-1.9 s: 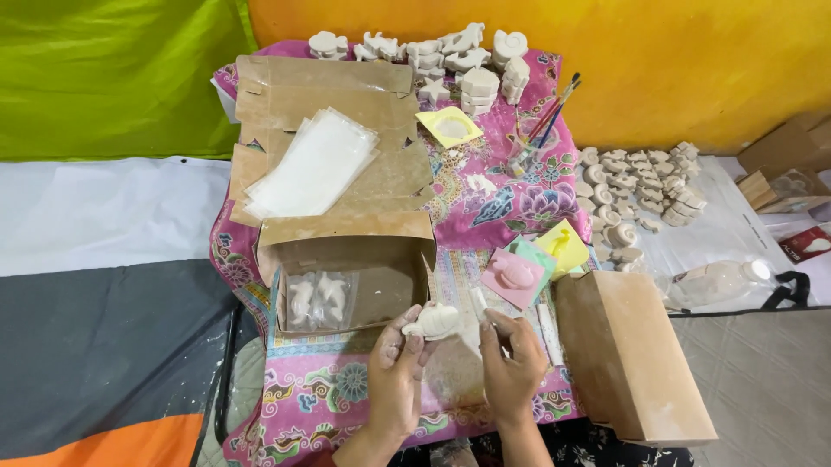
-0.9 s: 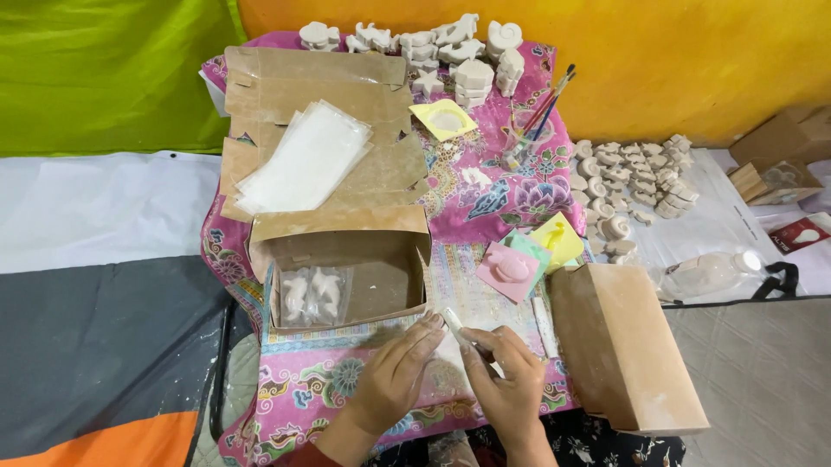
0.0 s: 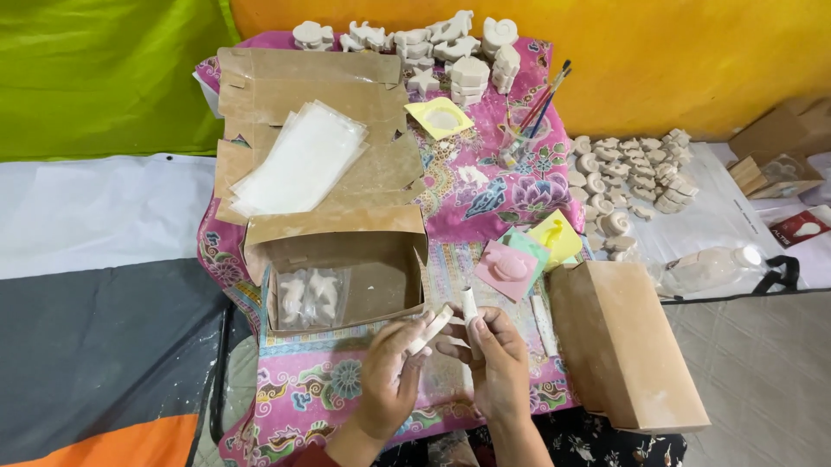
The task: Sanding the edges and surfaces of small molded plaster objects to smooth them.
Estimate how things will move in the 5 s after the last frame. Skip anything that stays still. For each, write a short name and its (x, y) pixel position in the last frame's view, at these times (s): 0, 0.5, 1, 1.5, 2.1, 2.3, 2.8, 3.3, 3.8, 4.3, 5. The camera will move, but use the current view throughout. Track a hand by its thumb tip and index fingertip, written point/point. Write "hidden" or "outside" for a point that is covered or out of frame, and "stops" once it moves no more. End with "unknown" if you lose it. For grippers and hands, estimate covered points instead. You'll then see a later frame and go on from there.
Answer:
small white molded plaster figure: (431, 330) (426, 332) (432, 332) (444, 333) (441, 336) (442, 340) (443, 345) (443, 345) (435, 341) (430, 338) (422, 326)
folded white sandpaper strip: (470, 309) (454, 321) (453, 312) (465, 312) (452, 318) (461, 313) (451, 324) (444, 319) (458, 317) (465, 323) (454, 323)
left hand: (423, 350)/(420, 327) (434, 348)/(430, 317) (432, 346)/(429, 329) (428, 342)/(441, 330) (434, 344)/(440, 331) (430, 347)/(436, 333) (432, 352)/(439, 339) (436, 355)/(438, 342) (437, 352)/(440, 331) (426, 345)/(431, 328) (412, 330)/(418, 317)
right hand: (475, 322)/(470, 326) (467, 338)/(460, 327) (463, 328)/(464, 322) (475, 326)/(475, 322) (466, 330)/(462, 326) (476, 324)/(472, 324) (468, 332)/(464, 336) (463, 326)/(456, 337) (470, 335)/(470, 325) (481, 335)/(477, 333) (471, 335)/(468, 334)

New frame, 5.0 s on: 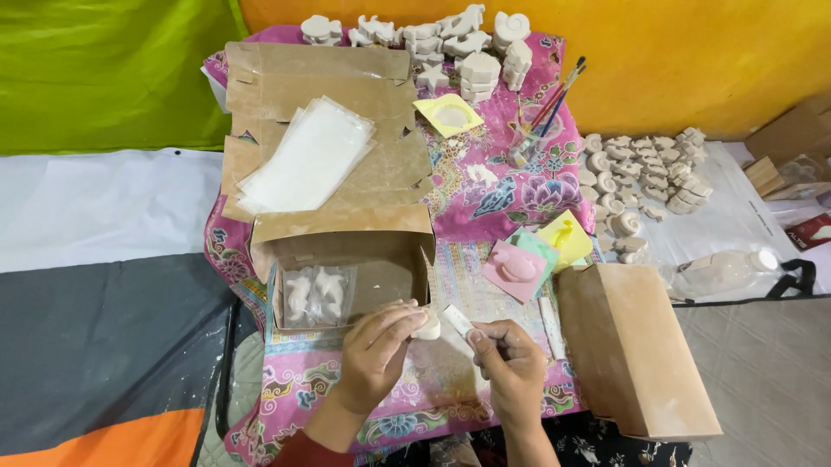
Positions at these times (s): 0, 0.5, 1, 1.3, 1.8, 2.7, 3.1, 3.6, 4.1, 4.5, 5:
small white molded plaster figure: (426, 326) (443, 332) (440, 334) (436, 330) (438, 345) (438, 313) (433, 323) (432, 322) (423, 311) stops
folded white sandpaper strip: (458, 323) (462, 320) (453, 327) (459, 324) (451, 330) (448, 318) (441, 333) (437, 330) (459, 306) (453, 308) (442, 311)
left hand: (416, 330)/(422, 317) (438, 339)/(446, 329) (435, 336)/(440, 331) (427, 331)/(436, 318) (441, 344)/(446, 335) (434, 347)/(429, 290) (435, 347)/(421, 302) (434, 350)/(421, 306) (424, 331)/(410, 296) (413, 322)/(409, 292) (411, 317)/(420, 294)
right hand: (476, 335)/(473, 334) (481, 333)/(477, 334) (471, 339)/(466, 336) (478, 340)/(471, 337) (473, 339)/(466, 337) (463, 329)/(457, 328) (457, 346)/(454, 342) (454, 340)/(454, 338) (474, 322)/(471, 320) (464, 326)/(464, 323) (456, 326)/(453, 328)

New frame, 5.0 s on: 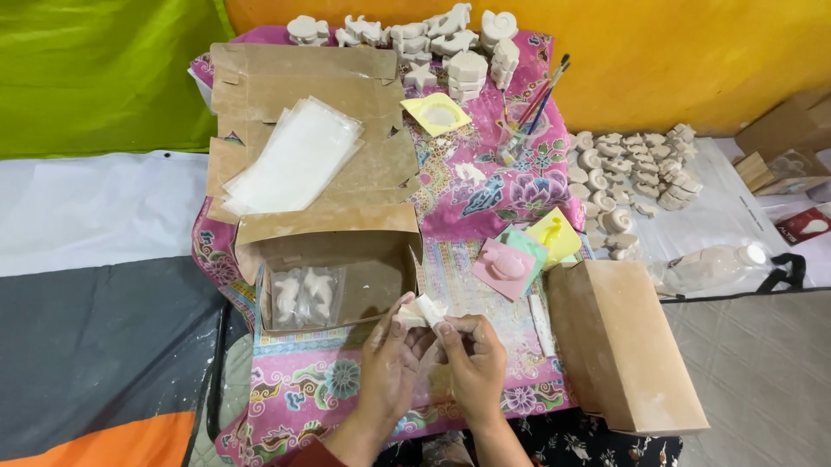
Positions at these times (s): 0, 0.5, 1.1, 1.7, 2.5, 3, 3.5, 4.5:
small white molded plaster figure: (415, 314) (430, 316) (416, 314) (394, 305) (401, 315) (408, 318) (407, 313) (430, 325)
folded white sandpaper strip: (431, 313) (431, 320) (439, 312) (432, 311) (428, 314) (435, 312) (440, 312) (439, 334)
left hand: (400, 319)/(410, 295) (419, 326)/(422, 297) (401, 322)/(410, 296) (367, 310)/(391, 299) (376, 319)/(397, 301) (385, 323)/(403, 305) (385, 319)/(400, 299) (415, 332)/(390, 282)
right hand: (445, 327)/(442, 329) (444, 331)/(445, 332) (456, 325)/(456, 325) (441, 334)/(450, 314) (428, 335)/(435, 329) (439, 327)/(446, 321) (444, 329)/(450, 325) (451, 343)/(451, 338)

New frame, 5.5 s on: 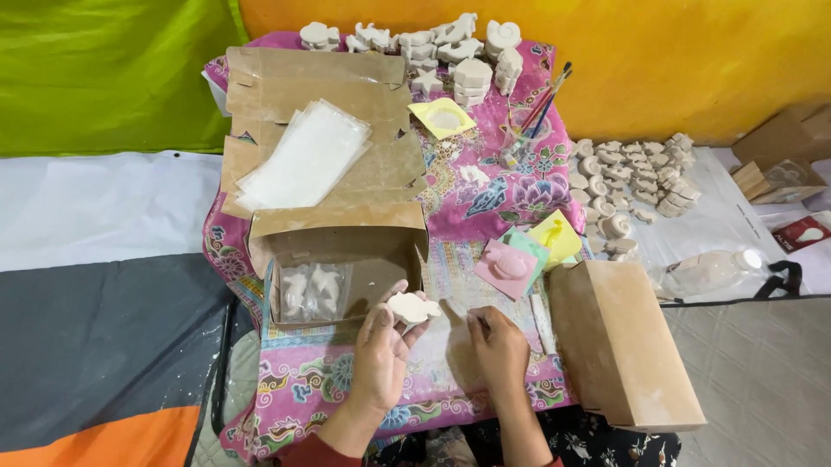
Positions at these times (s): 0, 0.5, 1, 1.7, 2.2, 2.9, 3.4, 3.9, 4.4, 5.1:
small white molded plaster figure: (413, 307) (452, 322) (438, 314) (443, 322) (447, 327) (499, 335) (492, 332) (485, 312) (447, 303) (455, 346)
folded white sandpaper strip: (461, 313) hidden hidden (462, 336) stops
single clear plastic bag: hidden hidden hidden hidden hidden (316, 155) (302, 160) (302, 144) (394, 283) (419, 332)
left hand: (386, 309)/(404, 284) (455, 327)/(470, 308) (435, 307)/(451, 307) (437, 306)/(453, 283) (451, 298)/(465, 295) (292, 175)/(256, 168) (236, 171)/(245, 176) (316, 114)/(321, 101) (395, 267)/(396, 218) (415, 331)/(420, 309)
right hand: (472, 322)/(471, 319) (475, 292)/(463, 247) (445, 323)/(436, 289) (454, 313)/(446, 270) (454, 346)/(476, 304) (495, 347)/(502, 323) (488, 345)/(496, 323) (477, 328)/(479, 305) (439, 332)/(439, 292) (452, 368)/(449, 334)

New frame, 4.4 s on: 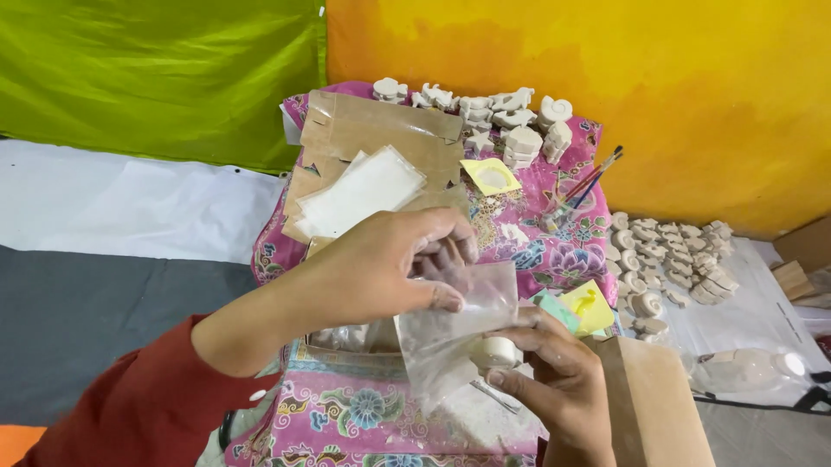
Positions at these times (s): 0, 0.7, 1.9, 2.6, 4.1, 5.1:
small white molded plaster figure: (496, 353) (492, 397) (518, 332) hidden (489, 328) (460, 350)
single clear plastic bag: (452, 324) (462, 376) (480, 315) (500, 285) (545, 311) (534, 359)
left hand: (459, 310)/(466, 265) (461, 375)/(468, 354) (466, 329)/(473, 324) (501, 307)/(512, 286) (507, 298)/(480, 221) (465, 368)/(467, 351)
right hand: (486, 379)/(489, 341) (486, 419)/(487, 384) (502, 345)/(555, 325) (511, 317)/(522, 302) (492, 339)/(495, 322) (480, 362)/(493, 343)

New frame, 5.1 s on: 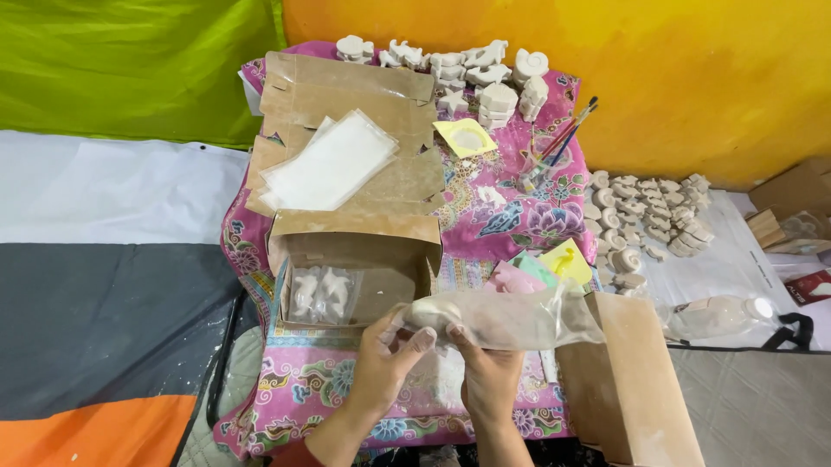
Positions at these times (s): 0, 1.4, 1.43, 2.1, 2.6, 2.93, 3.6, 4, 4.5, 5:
small white molded plaster figure: (432, 315) (408, 336) (409, 337) (402, 347) (345, 338) (362, 380) (376, 386) stops
single clear plastic bag: (506, 319) (483, 326) (484, 326) (463, 308) (379, 353) (382, 415) (384, 414) (376, 416) (380, 398) (375, 388)
left hand: (437, 332)/(440, 316) (400, 339)/(405, 322) (398, 338)/(405, 322) (391, 347)/(404, 341) (363, 353)/(361, 336) (345, 409)/(364, 398) (351, 449)/(335, 426) (351, 447)/(349, 445) (357, 389)/(351, 372) (366, 398)/(368, 385)
right hand: (453, 325)/(466, 306) (567, 261)/(581, 243) (567, 265)/(578, 239) (481, 357)/(502, 352) (381, 351)/(365, 335) (402, 398)/(381, 385) (416, 437)/(440, 429) (399, 455)/(399, 431) (402, 381)/(399, 378) (395, 375)/(387, 373)

